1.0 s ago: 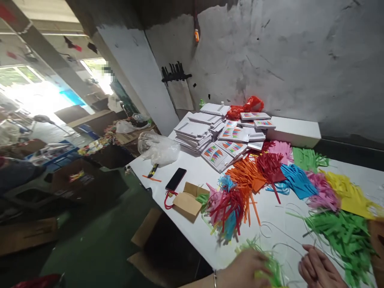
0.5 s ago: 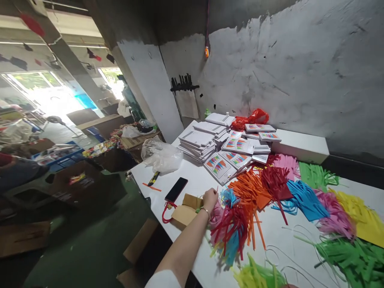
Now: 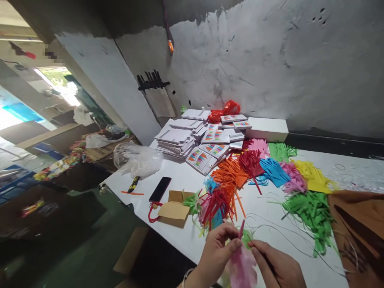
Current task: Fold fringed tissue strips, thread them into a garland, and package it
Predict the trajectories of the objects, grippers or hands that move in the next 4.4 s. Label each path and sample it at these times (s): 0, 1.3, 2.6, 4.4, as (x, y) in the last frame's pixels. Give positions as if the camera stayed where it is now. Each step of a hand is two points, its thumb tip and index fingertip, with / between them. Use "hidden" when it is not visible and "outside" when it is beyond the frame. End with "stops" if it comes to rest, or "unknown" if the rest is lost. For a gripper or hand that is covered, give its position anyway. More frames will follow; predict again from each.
pink tissue tassel: (242, 262) outside outside hidden
red tissue tassel: (216, 203) (216, 203) (216, 203) (230, 204)
light green tissue tassel: (247, 238) (260, 250) (270, 250) hidden
thin white string: (267, 228) (283, 238) (286, 235) hidden
left hand: (241, 241)/(240, 240) (258, 269)/(255, 270) (260, 266)/(257, 269) (227, 201)/(229, 195)
right hand: (254, 257)/(248, 247) (273, 286)/(263, 280) (276, 280)/(268, 283) unknown

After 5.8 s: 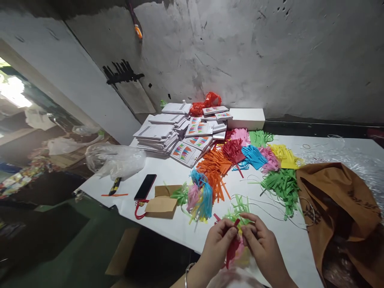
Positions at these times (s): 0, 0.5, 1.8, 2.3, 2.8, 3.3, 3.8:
pink tissue tassel: (240, 251) hidden (240, 238) (240, 239) (238, 239) hidden hidden
red tissue tassel: (233, 246) (238, 262) (230, 242) (230, 242) (231, 241) (231, 240) (208, 226)
yellow tissue tassel: (241, 234) (246, 246) (243, 227) (243, 223) (242, 224) (242, 224) (237, 225)
left hand: (238, 229)/(237, 233) (238, 227)/(238, 235) (239, 225)/(237, 234) (239, 231)/(239, 239) (238, 231)/(239, 239) (237, 235)/(241, 239) (237, 241)/(244, 244)
right hand: (244, 225)/(240, 223) (245, 236)/(241, 242) (246, 231)/(246, 241) (246, 232)/(244, 241) (246, 240)/(241, 240) (251, 242)/(245, 242) (246, 242)/(242, 235)

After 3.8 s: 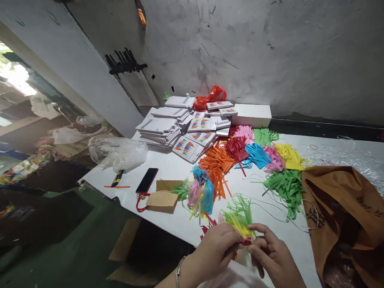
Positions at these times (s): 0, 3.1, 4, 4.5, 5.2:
red tissue tassel: (210, 229) hidden (213, 219) stops
blue tissue tassel: (206, 191) (212, 177) (235, 254) (232, 252) (223, 224)
yellow tissue tassel: (240, 227) hidden hidden (245, 239) hidden
thin white string: (264, 204) hidden (271, 217) (272, 220) (265, 208)
left hand: (239, 244)/(246, 247) (217, 190)/(216, 193) (236, 223)/(233, 223) (238, 229)/(236, 229) (242, 240)/(248, 241)

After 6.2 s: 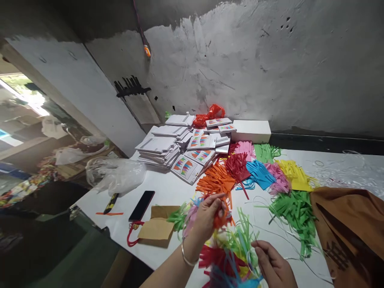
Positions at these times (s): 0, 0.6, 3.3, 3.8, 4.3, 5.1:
red tissue tassel: hidden (210, 272) hidden (298, 259) stops
blue tissue tassel: hidden (252, 282) hidden hidden hidden outside
orange tissue tassel: (221, 216) outside hidden hidden hidden outside
light green tissue tassel: hidden (245, 248) hidden (266, 235) stops
light green tissue tassel: (178, 217) (178, 217) (178, 217) (182, 219) (202, 258) outside
thin white string: hidden (263, 252) hidden (245, 230) stops
left hand: (220, 198)/(223, 194) (246, 271)/(245, 271) unknown

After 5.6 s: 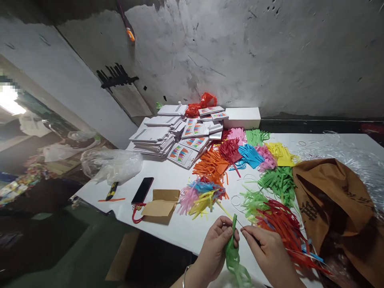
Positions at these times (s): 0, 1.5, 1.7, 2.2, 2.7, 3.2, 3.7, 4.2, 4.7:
light green tissue tassel: (235, 259) (229, 242) (228, 243) (228, 243) (236, 260) (238, 262) (241, 259) (242, 263) (241, 260)
yellow tissue tassel: (203, 202) (197, 204) (197, 204) (216, 207) (226, 246) (227, 255) (229, 269) stops
thin white string: (242, 227) (248, 221) (245, 223) (239, 224) (235, 226) (240, 228) (241, 235) stops
left hand: (233, 228)/(230, 226) (218, 192)/(220, 192) (217, 192)/(219, 191) (217, 195)/(216, 195) (234, 225)/(228, 223) (233, 227)/(230, 227) (234, 231)/(234, 237) stops
right hand: (244, 232)/(240, 239) (246, 222)/(244, 223) (243, 225)/(240, 228) (237, 229)/(235, 234) (237, 232)/(237, 240) (239, 233)/(240, 244) (241, 239)/(240, 251) stops

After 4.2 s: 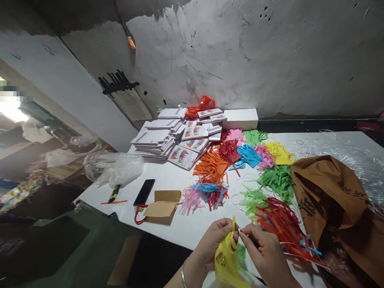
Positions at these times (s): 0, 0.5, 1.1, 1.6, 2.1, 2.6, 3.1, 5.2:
light green tissue tassel: (241, 255) (240, 252) (237, 248) (230, 243) (224, 239) (228, 246) (242, 252) hidden
yellow tissue tassel: (229, 259) (228, 258) (230, 261) (221, 242) (214, 228) (226, 226) (238, 225) hidden
pink tissue tassel: (191, 200) (191, 200) (191, 200) (185, 200) (190, 194) (218, 218) (232, 244) hidden
red tissue tassel: (215, 198) (215, 198) (215, 198) (215, 198) (215, 198) (215, 198) (215, 198) (212, 177)
thin white string: (239, 230) (239, 230) (236, 219) (232, 216) (229, 212) (231, 211) (242, 221) hidden
left hand: (233, 224)/(235, 231) (234, 226)/(234, 232) (238, 231)/(242, 233) (198, 194)/(200, 191) (185, 199)/(187, 195) (215, 222)/(214, 208) (234, 221)/(236, 219) (198, 162)/(199, 161)
right hand: (240, 233)/(240, 245) (239, 232)/(240, 244) (237, 221)/(238, 228) unknown

